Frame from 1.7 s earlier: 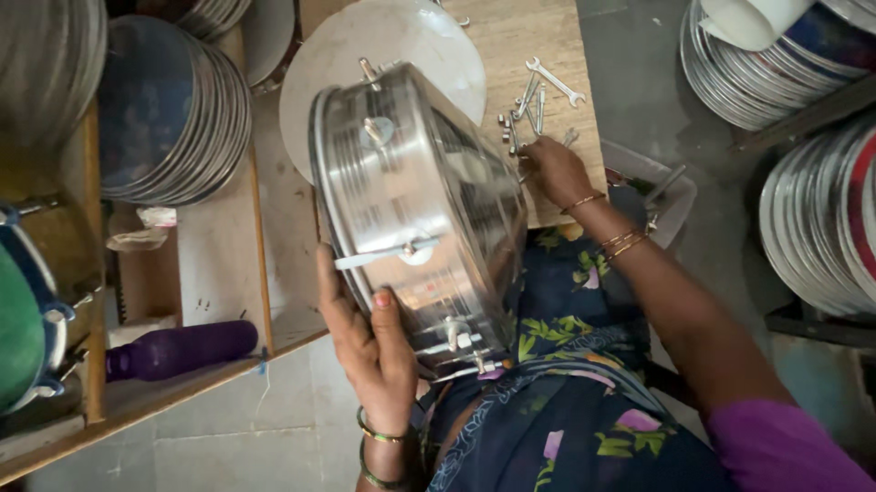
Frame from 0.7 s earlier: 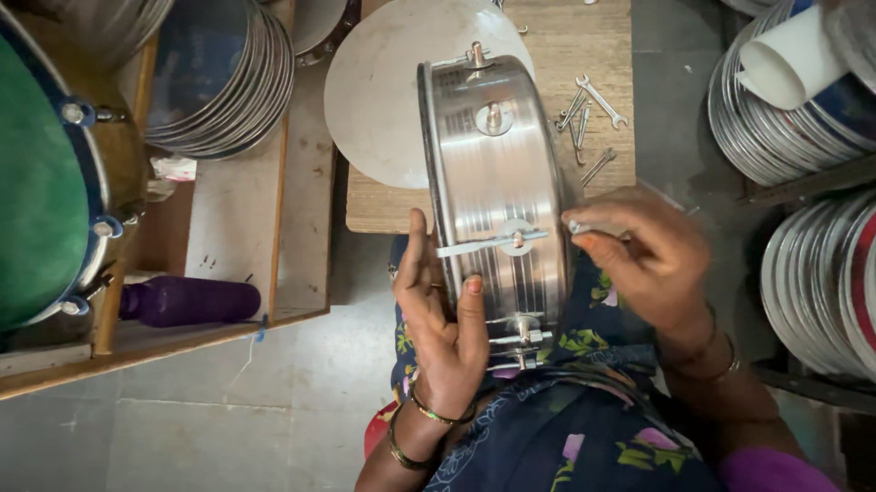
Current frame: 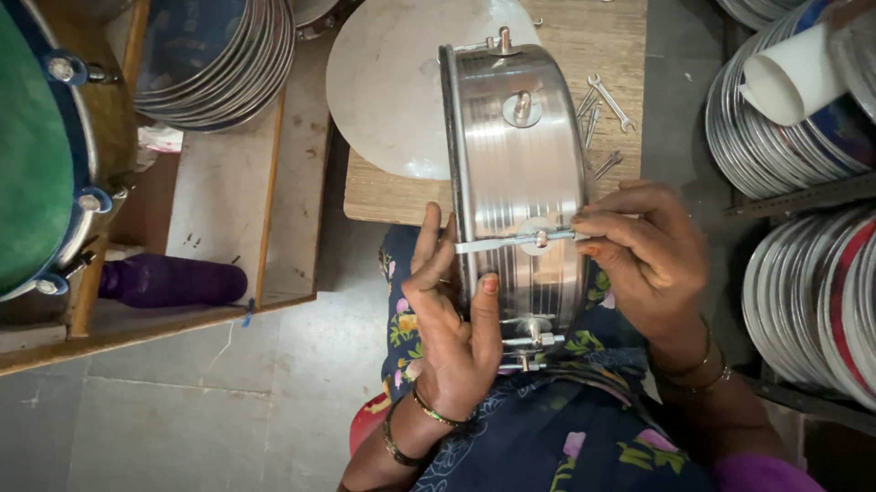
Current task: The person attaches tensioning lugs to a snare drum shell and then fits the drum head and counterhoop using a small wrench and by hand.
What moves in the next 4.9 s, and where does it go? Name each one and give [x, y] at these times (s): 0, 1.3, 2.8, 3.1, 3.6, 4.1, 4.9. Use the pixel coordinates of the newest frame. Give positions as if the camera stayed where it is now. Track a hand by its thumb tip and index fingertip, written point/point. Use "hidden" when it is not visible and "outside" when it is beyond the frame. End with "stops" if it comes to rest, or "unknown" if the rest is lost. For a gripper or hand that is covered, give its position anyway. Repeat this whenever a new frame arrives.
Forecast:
small steel nut: [580, 235] [590, 246] [593, 247] [587, 245] [583, 244] [577, 239] [584, 243]
left hand: [484, 279]/[450, 243] [496, 285]/[465, 254] [500, 286]/[470, 255] [497, 284]/[466, 253] [496, 280]/[468, 250] [497, 280]/[468, 247] [507, 280]/[473, 244]
right hand: [573, 241]/[580, 218] [585, 265]/[597, 230] [598, 237]/[670, 151] [587, 233]/[654, 152] [588, 250]/[595, 238] [577, 243]/[589, 234] [586, 246]/[588, 229]

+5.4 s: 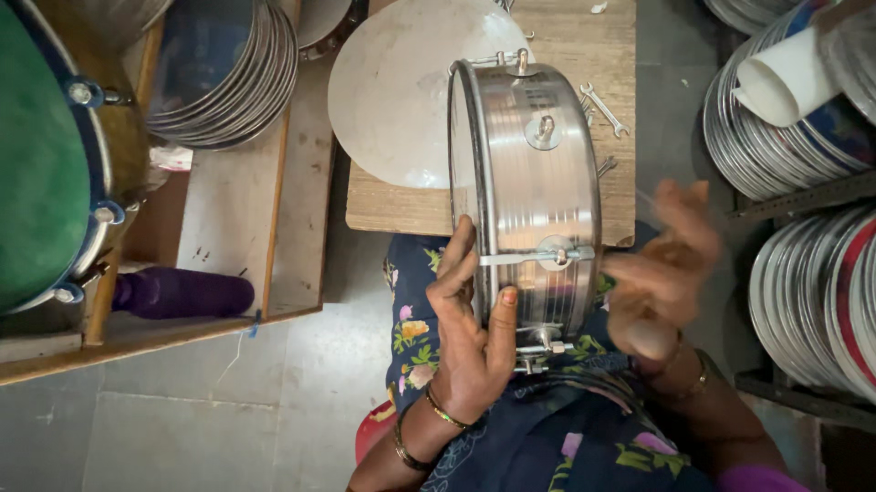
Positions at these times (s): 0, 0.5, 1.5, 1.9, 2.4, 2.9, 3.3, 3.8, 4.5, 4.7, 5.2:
left hand: [505, 291]/[472, 256] [501, 294]/[471, 261] [505, 293]/[475, 261] [508, 293]/[477, 260] [509, 292]/[478, 257] [511, 291]/[480, 257] [513, 290]/[483, 256] [514, 292]/[484, 256] [515, 293]/[484, 257] [514, 290]/[484, 251] [534, 261]/[484, 186]
right hand: [651, 327]/[599, 247] [664, 334]/[587, 255] [665, 302]/[583, 234] [665, 323]/[588, 251] [568, 261]/[583, 254] [570, 264]/[582, 248] [574, 260]/[583, 247] [573, 265]/[583, 243] [572, 262]/[583, 249] [573, 253]/[578, 248] [572, 263]/[585, 241]

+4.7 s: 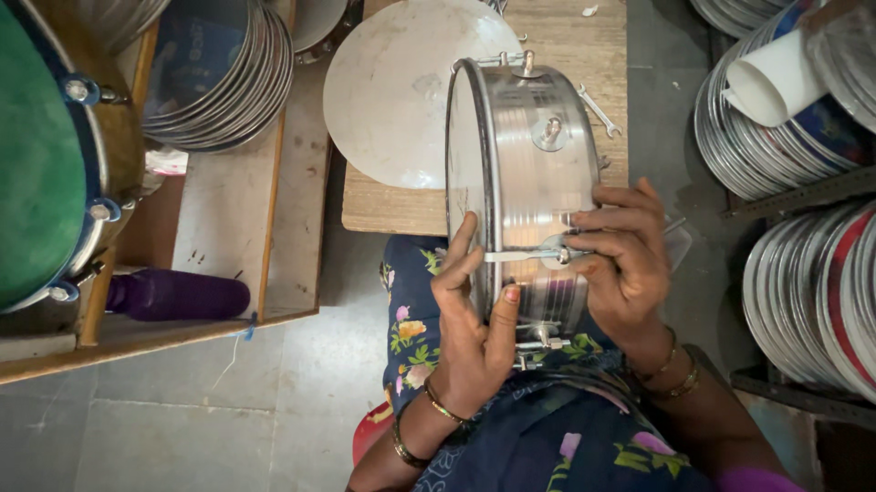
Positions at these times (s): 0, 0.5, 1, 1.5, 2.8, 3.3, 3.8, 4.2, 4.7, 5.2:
steel drum shell with head and hoop: [523, 204] [529, 204] [527, 185] [532, 175] [443, 200] [387, 232] [381, 238] [413, 210] [420, 193] [427, 195]
left hand: [510, 287]/[479, 249] [530, 258]/[478, 183] [526, 257]/[481, 187] [524, 246]/[480, 182] [376, 217]/[364, 177] [310, 263]/[293, 223] [301, 285]/[277, 238] [362, 294]/[324, 248] [365, 284]/[323, 236] [380, 278]/[337, 232]
right hand: [570, 249]/[574, 244] [568, 259]/[581, 237] [566, 269]/[576, 247] [570, 253]/[580, 235] [432, 316]/[431, 288] [498, 195]/[478, 196] [494, 190]/[459, 201] [499, 130]/[468, 139] [564, 140]/[558, 135] [534, 202]/[527, 187]

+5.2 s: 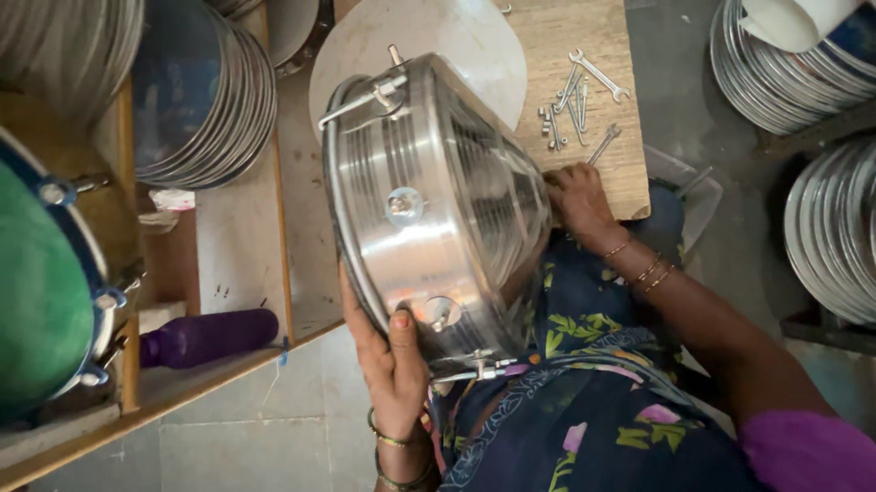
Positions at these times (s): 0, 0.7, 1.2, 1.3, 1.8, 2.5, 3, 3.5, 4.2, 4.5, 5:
steel drum shell with head and hoop: [435, 219] [439, 210] [447, 194] [448, 186] [458, 195] [460, 190] [472, 190] [437, 177] [432, 181] [438, 180] [443, 190]
steel hook tension rod: hidden hidden [607, 128] [608, 113] [386, 225] [406, 234] [439, 230] [430, 211] [413, 216] [423, 212] [449, 216]
small steel nut: hidden hidden hidden hidden hidden hidden hidden hidden hidden [557, 124] [516, 195]
left hand: [397, 310]/[350, 267] [410, 284]/[362, 237] [433, 261]/[371, 201] [437, 256]/[374, 197] [456, 250]/[392, 196] [465, 246]/[402, 191] [474, 249]/[392, 182] [425, 233]/[358, 184] [409, 235]/[331, 200] [418, 232]/[334, 193] [428, 239]/[343, 193]
right hand: [551, 200]/[542, 185] [549, 193]/[552, 182] [600, 116]/[609, 74] [607, 104]/[612, 48] [407, 240]/[347, 211] [421, 252]/[380, 216] [463, 261]/[409, 221] [564, 122]/[550, 81] [556, 141]/[553, 136] [553, 127]/[553, 124] [521, 197]/[516, 179]

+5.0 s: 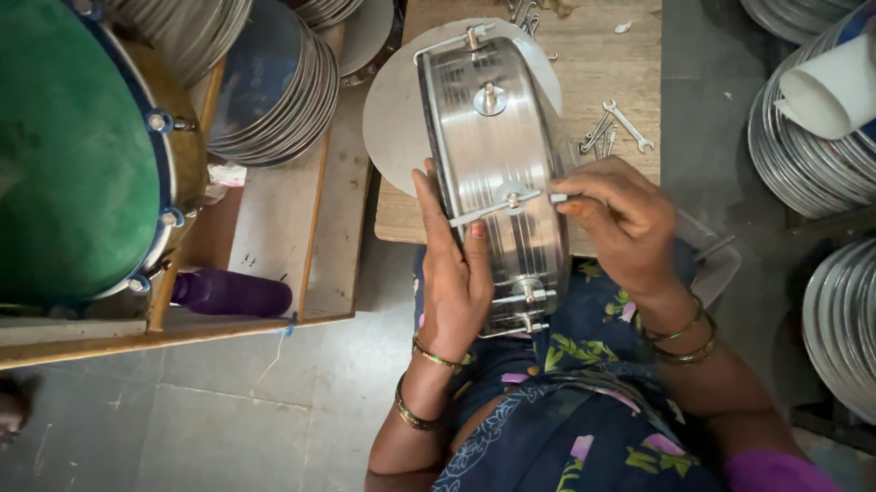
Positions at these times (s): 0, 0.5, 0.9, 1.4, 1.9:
left hand: [473, 223]/[408, 170] [476, 226]/[414, 169] [479, 225]/[426, 187] [486, 232]/[448, 229] [490, 227]/[454, 218]

